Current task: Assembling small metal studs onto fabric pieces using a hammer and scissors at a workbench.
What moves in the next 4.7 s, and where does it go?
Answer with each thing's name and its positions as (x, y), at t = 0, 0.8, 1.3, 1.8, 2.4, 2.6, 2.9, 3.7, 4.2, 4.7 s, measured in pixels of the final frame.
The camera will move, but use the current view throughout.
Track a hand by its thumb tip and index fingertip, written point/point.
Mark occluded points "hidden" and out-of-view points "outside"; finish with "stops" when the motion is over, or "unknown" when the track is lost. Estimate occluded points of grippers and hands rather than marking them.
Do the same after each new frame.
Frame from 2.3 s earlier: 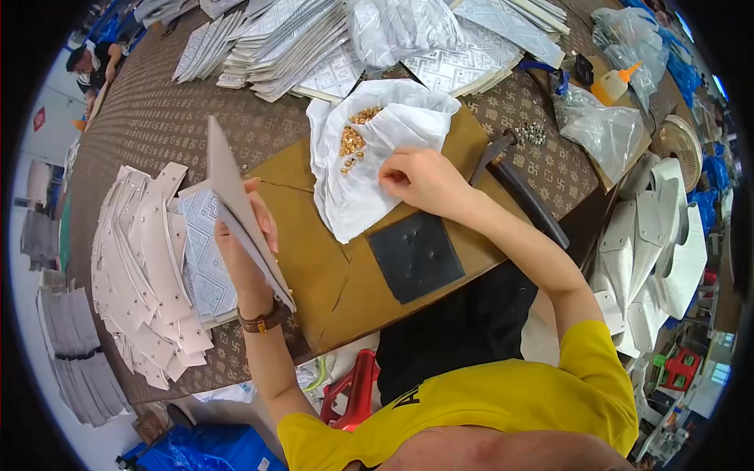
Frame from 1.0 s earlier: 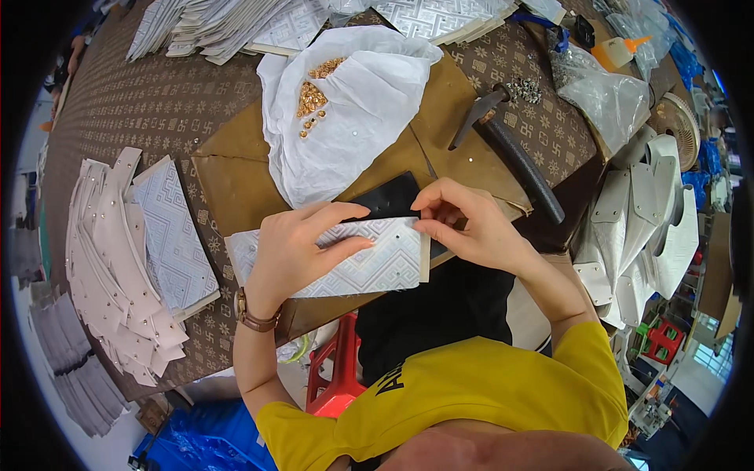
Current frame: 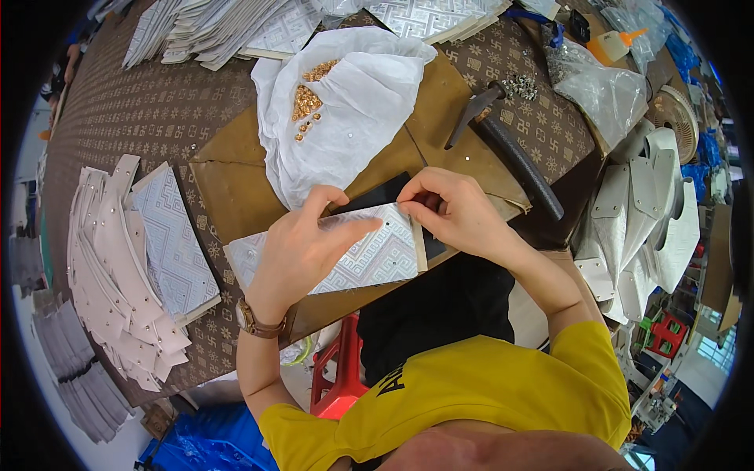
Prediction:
beige panel with patterned lining: (336, 253) (347, 259) (337, 257) (333, 258) (330, 260) (332, 261) (332, 251) (199, 215) (324, 235) (327, 234)
hammer with dark handle: (511, 153) (511, 153) (511, 153) (511, 153) (616, 238) (456, 218) (500, 134) (501, 146) stops
left hand: (354, 236)/(366, 223) (347, 237)/(368, 230) (356, 239)/(369, 228) (358, 239)/(367, 229) (358, 237)/(355, 234) (358, 235)/(354, 230) (332, 224)/(332, 209) (171, 208)/(211, 176) (331, 213)/(316, 172) (356, 226)/(340, 185)
right hand: (404, 208)/(402, 202) (511, 99)/(513, 95) (409, 215)/(408, 207) (433, 222)/(420, 206) (520, 237)/(513, 182) (464, 236)/(441, 203) (500, 146)/(497, 120) (345, 166)/(346, 159) (413, 191)/(409, 182) (405, 203)/(400, 190)

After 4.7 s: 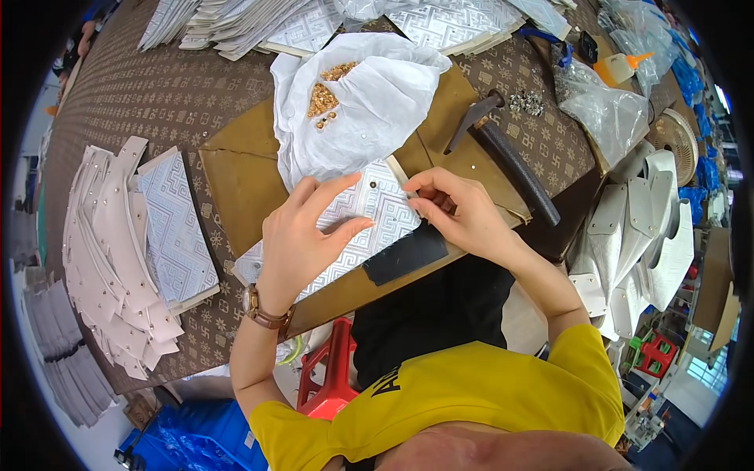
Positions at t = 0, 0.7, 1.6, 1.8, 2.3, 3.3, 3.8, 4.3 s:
beige panel with patterned lining: (336, 230) (344, 225) (337, 230) (336, 233) (337, 235) (339, 237) (335, 217) (347, 203)
hammer with dark handle: (511, 159) (511, 159) (511, 159) (511, 159) (511, 159) (506, 160) (528, 166) (528, 166)
left hand: (365, 224)/(353, 182) (365, 223)/(354, 178) (370, 222)/(358, 175) (370, 224)/(360, 179) (368, 224)/(360, 180) (365, 231)/(358, 184) (375, 240)/(391, 211) (354, 231)/(369, 202)
right hand: (414, 205)/(410, 192) (510, 109)/(512, 105) (419, 219)/(412, 210) (412, 226)/(397, 217) (445, 212)/(425, 193) (496, 192)/(491, 144) (465, 187)/(466, 172) (386, 229)/(393, 216)

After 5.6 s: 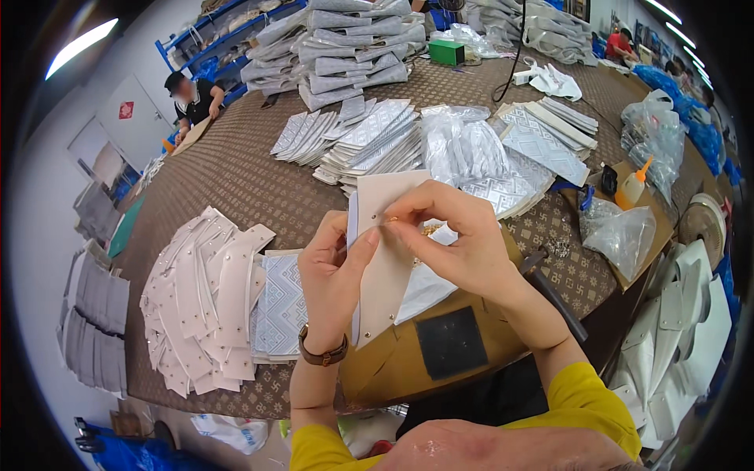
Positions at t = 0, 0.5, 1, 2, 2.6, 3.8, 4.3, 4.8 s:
beige panel with patterned lining: (383, 259) (394, 252) (394, 258) (389, 248) (381, 242) (403, 264) (410, 278) (413, 274)
gold stud: (390, 219) (393, 221) hidden hidden (389, 222) (391, 233) (391, 239) (386, 245)
left hand: (372, 232)/(371, 218) (388, 243)/(384, 222) (390, 246)/(386, 226) (389, 253)/(382, 226) (382, 252)/(372, 223) (389, 248)/(393, 229) (384, 237)/(392, 229) (388, 239)/(395, 230)
right hand: (395, 231)/(390, 217) (403, 233)/(400, 221) (403, 236)/(403, 226) (400, 229)/(401, 223) (392, 233)/(398, 225) (408, 235)/(407, 199) (407, 233)/(400, 209) (407, 235)/(400, 211)

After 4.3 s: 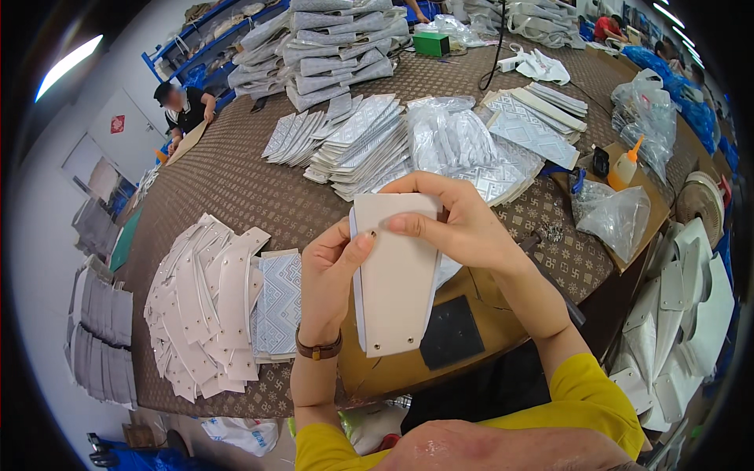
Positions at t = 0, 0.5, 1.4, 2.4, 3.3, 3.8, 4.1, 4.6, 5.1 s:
beige panel with patterned lining: (395, 271) (397, 267) (376, 229) (389, 224) (387, 218) (388, 262) (394, 259) (405, 306) (408, 311)
gold stud: (373, 233) (368, 239) (356, 253) (386, 256) (380, 247) (390, 251) hidden hidden hidden
left hand: (366, 232)/(375, 224) (371, 234)/(378, 225) (352, 259)/(350, 249) (377, 268)/(368, 241) (372, 257)/(366, 238) (382, 258)/(375, 250) (392, 266)/(386, 256) (437, 340)/(448, 329) (433, 353)/(447, 332)
right hand: (386, 227)/(380, 203) (387, 229)/(380, 205) (394, 248)/(387, 238) (393, 263)/(395, 254) (394, 259)/(392, 235) (397, 250)/(394, 201) (413, 260)/(415, 236) (458, 333)/(460, 328) (487, 343)/(463, 333)

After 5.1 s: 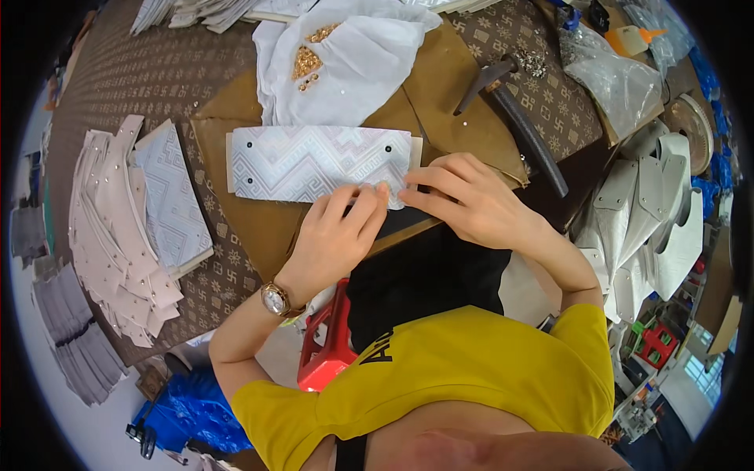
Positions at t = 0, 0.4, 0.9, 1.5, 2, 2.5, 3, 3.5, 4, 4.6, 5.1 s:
hammer with dark handle: (521, 125) (521, 125) (521, 125) (521, 125) (530, 113) (498, 197) (520, 157) (521, 120) (520, 131) stops
left hand: (368, 218)/(383, 190) (368, 220)/(385, 191) (368, 211)/(374, 185) (369, 214)/(375, 189) (376, 211)/(381, 185) (367, 214)/(362, 186) (365, 213)/(359, 183) (367, 203)/(384, 185) (364, 204)/(369, 183) (362, 211)/(366, 192) (358, 212)/(369, 196)
right hand: (441, 206)/(407, 194) (448, 207)/(404, 193) (448, 207)/(403, 197) (449, 200)/(410, 192) (538, 124)/(544, 108) (496, 224)/(479, 196) (528, 200)/(514, 163) (538, 137)/(534, 113) (412, 186)/(403, 175) (428, 186)/(420, 175) (430, 192)/(423, 181)

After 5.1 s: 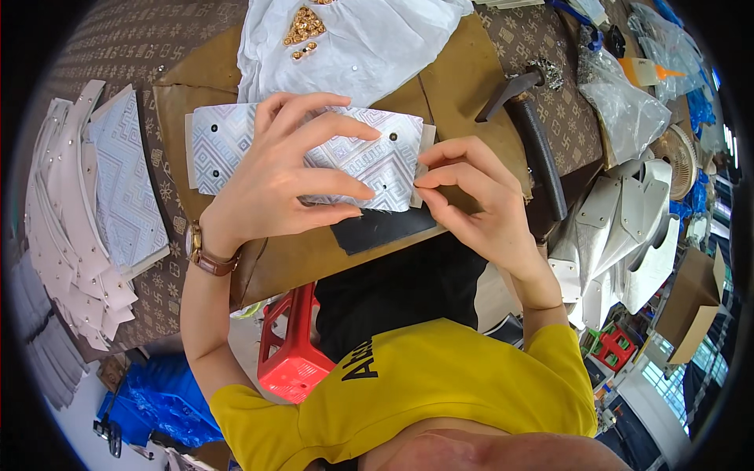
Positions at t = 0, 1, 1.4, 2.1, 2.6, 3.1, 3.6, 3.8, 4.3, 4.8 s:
beige panel with patterned lining: (311, 155) (312, 157) (313, 153) (313, 156) (311, 156) (311, 160) (293, 125) (309, 154) (320, 139) (63, 213)
hammer with dark handle: (536, 141) (536, 141) (536, 141) (536, 141) (507, 197) (512, 174) (660, 224) stops
gold stud: hidden hidden hidden hidden hidden hidden (373, 115) (371, 121) (388, 83) hidden
gold stud: hidden hidden hidden hidden hidden hidden (243, 118) (255, 81) (294, 65) hidden
left hand: (342, 212)/(358, 195) (347, 212)/(364, 203) (348, 208)/(362, 202) (329, 197)/(365, 200) (336, 201)/(366, 203) (335, 204)/(354, 203) (209, 176)/(205, 149) (206, 145)/(214, 120) (232, 123)/(244, 110) unknown
right hand: (429, 196)/(425, 184) (428, 201)/(425, 186) (417, 194)/(410, 182) (498, 149)/(500, 125) (501, 224)/(502, 195) (507, 209)/(498, 170) (459, 114)/(464, 44) (380, 95)/(334, 59) outside/(365, 47) (418, 7)/(354, 64)

